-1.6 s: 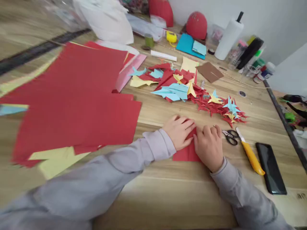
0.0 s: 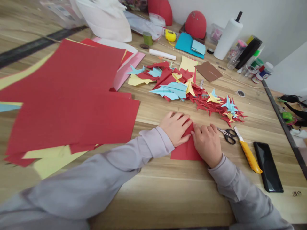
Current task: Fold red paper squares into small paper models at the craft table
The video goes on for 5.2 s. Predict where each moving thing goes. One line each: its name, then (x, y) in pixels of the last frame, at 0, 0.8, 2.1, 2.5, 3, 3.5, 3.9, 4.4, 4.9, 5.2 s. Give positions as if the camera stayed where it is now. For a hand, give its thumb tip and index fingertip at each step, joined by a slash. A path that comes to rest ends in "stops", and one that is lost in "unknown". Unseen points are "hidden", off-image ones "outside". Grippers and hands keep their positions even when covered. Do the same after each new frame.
small folded red paper: (187, 144) (186, 140) stops
left hand: (191, 135)/(192, 122) (188, 133)/(194, 132) (187, 135)/(195, 131) (188, 135)/(194, 130) (190, 136)/(195, 129) (181, 118)/(185, 113) (185, 124)/(192, 121) (185, 127)/(195, 123) (188, 131)/(194, 128) (187, 127)/(194, 125)
right hand: (193, 132)/(194, 124) (194, 139)/(197, 145) (196, 127)/(195, 122) (196, 131)/(197, 127) (202, 133)/(202, 136) (195, 130)/(190, 125) (195, 130)/(190, 125) stops

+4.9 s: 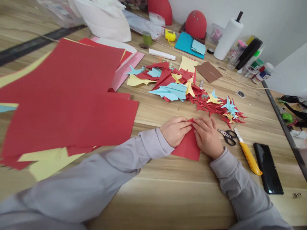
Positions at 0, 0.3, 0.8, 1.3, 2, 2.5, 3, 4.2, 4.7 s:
right hand: (196, 130)/(191, 124) (196, 130)/(190, 123) (196, 130)/(191, 123) (196, 130)/(191, 123) (195, 130)/(193, 119) stops

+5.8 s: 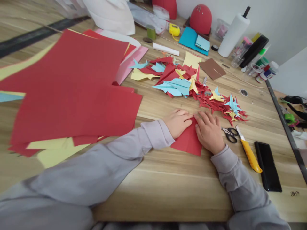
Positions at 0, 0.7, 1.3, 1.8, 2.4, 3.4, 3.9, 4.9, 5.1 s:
left hand: (190, 125)/(191, 123) (185, 126)/(191, 122) (183, 124)/(190, 122) (185, 125)/(189, 123) (180, 129)/(180, 128) (187, 127)/(191, 123) (187, 127)/(190, 123) (186, 127)/(183, 127) (184, 127)/(179, 130)

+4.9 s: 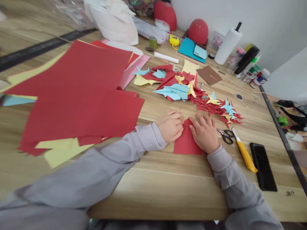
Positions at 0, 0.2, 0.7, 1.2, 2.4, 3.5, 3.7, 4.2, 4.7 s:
small folded red paper: (187, 138) (187, 138) (193, 136) (195, 134) (198, 131) (177, 126) (176, 124) stops
left hand: (184, 129)/(182, 129) (183, 129)/(178, 131) (185, 130)/(186, 129) (191, 137)/(190, 131) (190, 138)/(188, 134) (185, 128)/(185, 125) (184, 130)/(189, 125) stops
right hand: (191, 126)/(190, 117) (192, 125)/(190, 117) (196, 123)/(193, 118) (193, 128)/(190, 121) (190, 125)/(187, 116) (187, 138)/(190, 135) (188, 139)/(191, 136) (192, 137)/(193, 134) (191, 135)/(192, 131)

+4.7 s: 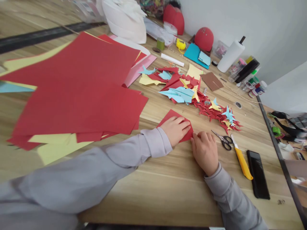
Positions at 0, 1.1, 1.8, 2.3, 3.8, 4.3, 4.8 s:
small folded red paper: (176, 127) (175, 127) (176, 128) (181, 138) (184, 142) stops
left hand: (185, 134)/(190, 128) (186, 133)/(189, 128) (186, 131)/(188, 127) (187, 130)/(182, 127) (184, 129)/(187, 125) (185, 129)/(187, 125) (185, 129)/(189, 126)
right hand: (192, 139)/(193, 135) (189, 135)/(191, 127) (193, 129)/(193, 121) (192, 131)/(193, 126) (192, 131)/(188, 124) (192, 131)/(188, 124) (195, 132)/(190, 123)

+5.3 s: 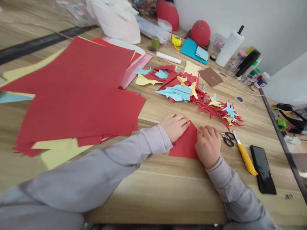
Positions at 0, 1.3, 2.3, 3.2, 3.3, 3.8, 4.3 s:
right hand: (200, 135)/(195, 134) (190, 132)/(191, 133) (199, 137)/(188, 131) (196, 138)/(186, 134) stops

